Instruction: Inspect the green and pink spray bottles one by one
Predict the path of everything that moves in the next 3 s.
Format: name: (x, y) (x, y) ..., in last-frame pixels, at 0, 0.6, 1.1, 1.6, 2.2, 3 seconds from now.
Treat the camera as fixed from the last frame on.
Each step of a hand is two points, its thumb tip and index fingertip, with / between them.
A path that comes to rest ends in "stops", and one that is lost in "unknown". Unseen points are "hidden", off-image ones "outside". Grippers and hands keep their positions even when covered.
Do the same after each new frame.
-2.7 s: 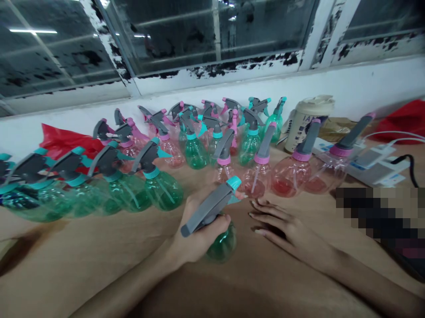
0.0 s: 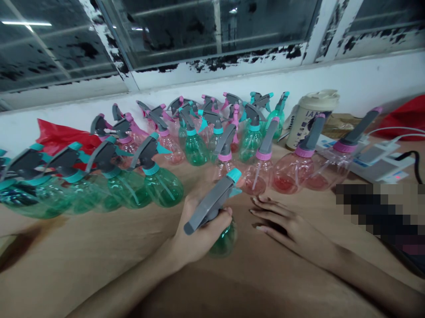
green spray bottle: (218, 220) (217, 221) hidden hidden (188, 218) (190, 186)
pink spray bottle: (225, 159) (225, 159) (225, 159) (225, 159) (225, 159) (227, 173)
left hand: (226, 208)/(223, 215) (224, 210)/(235, 209) unknown
right hand: (263, 229)/(251, 214) (262, 229)/(251, 215) (263, 229)/(251, 215) (263, 229)/(251, 214) (232, 184)/(237, 159) (218, 179)/(230, 165)

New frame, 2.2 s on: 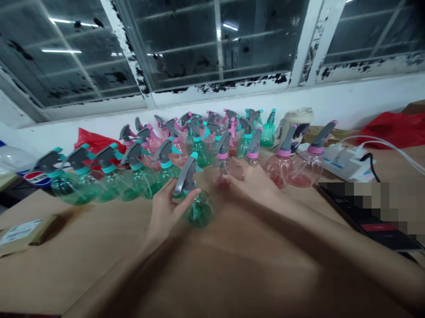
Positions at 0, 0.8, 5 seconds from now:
green spray bottle: (193, 196) (195, 177) (198, 166)
pink spray bottle: (223, 163) (223, 166) (230, 192)
left hand: (198, 190)/(193, 183) (200, 170)/(195, 165) (237, 197)/(238, 194)
right hand: (227, 175)/(232, 158) (217, 173)/(228, 164) (258, 227)/(250, 205)

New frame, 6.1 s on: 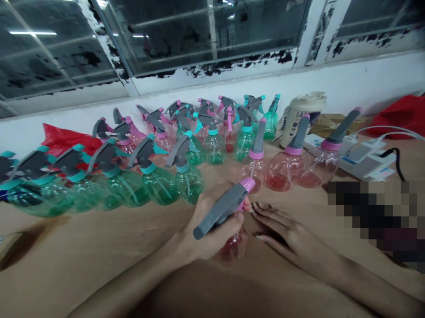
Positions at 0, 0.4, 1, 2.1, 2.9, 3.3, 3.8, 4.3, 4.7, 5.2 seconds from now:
pink spray bottle: (228, 226) (229, 224) (226, 225) (222, 224) (229, 228) (221, 208) (222, 174) (218, 167) (219, 163) (219, 163)
left hand: (239, 215)/(250, 213) (242, 213)/(246, 210) (235, 214)/(247, 208) (236, 213)/(241, 211) (254, 221)/(251, 184) (225, 236)/(221, 196) (195, 207)/(200, 186) (200, 193)/(206, 184) (188, 185)/(179, 177) (192, 182)/(172, 173)

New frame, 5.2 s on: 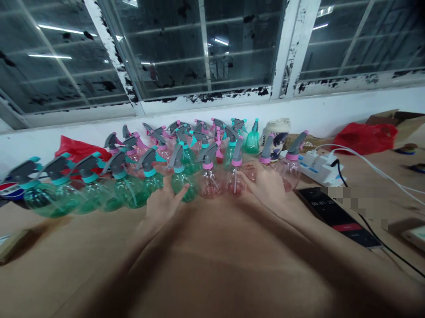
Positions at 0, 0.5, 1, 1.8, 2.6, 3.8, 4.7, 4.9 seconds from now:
pink spray bottle: (236, 169) (237, 170) (224, 205) (214, 211) (215, 210) (214, 211) (213, 208) (213, 207)
left hand: (187, 185)/(171, 179) (185, 195)/(171, 182) (235, 218)/(227, 188) (220, 203)/(220, 208) (222, 205)/(228, 203) (220, 206)/(227, 204) (222, 204)/(225, 206) (222, 206)/(230, 202)
right hand: (241, 172)/(247, 167) (229, 175)/(242, 165) (211, 232)/(228, 201) (254, 218)/(250, 218) (249, 227)/(243, 210) (253, 228)/(246, 212) stops

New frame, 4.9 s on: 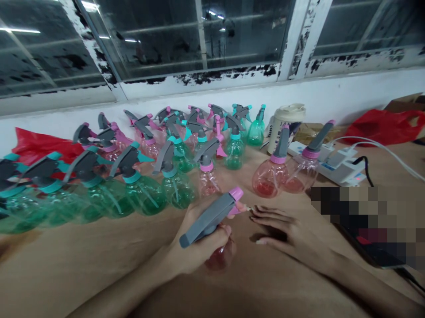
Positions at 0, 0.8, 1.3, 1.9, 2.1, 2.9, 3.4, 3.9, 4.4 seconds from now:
pink spray bottle: (216, 232) (216, 231) (215, 230) (214, 231) (222, 231) (263, 209) (247, 175) (242, 168) (243, 166)
left hand: (228, 229)/(238, 222) (224, 222)/(230, 225) (223, 221)/(228, 223) (222, 215)/(237, 213) (235, 214)/(237, 202) (268, 216)/(253, 175) (212, 257)/(213, 243) (223, 262)/(227, 255) (236, 261)/(240, 258)
right hand: (261, 243)/(251, 218) (262, 241)/(251, 219) (262, 237)/(251, 219) (259, 241)/(249, 216) (251, 261)/(247, 213) (250, 232)/(260, 202) (243, 192)/(253, 170) (236, 184)/(247, 161) (285, 174)/(294, 157)

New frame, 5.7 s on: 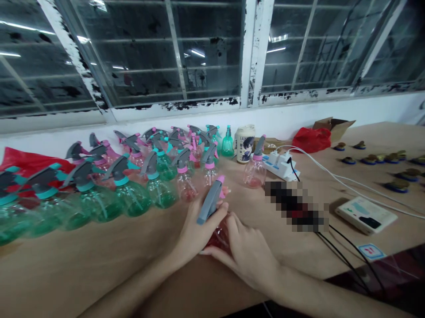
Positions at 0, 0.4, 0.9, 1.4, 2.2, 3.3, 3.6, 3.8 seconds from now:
pink spray bottle: (214, 219) (198, 223) (201, 211) (195, 208) stops
left hand: (225, 204)/(226, 192) (202, 211)/(210, 206) (207, 204)/(208, 203) (200, 201)/(203, 199) stops
right hand: (203, 254)/(219, 221) (221, 233)/(217, 211) (225, 225)/(221, 211) (226, 219)/(221, 209) (233, 205)/(227, 200) (230, 219)/(226, 202) stops

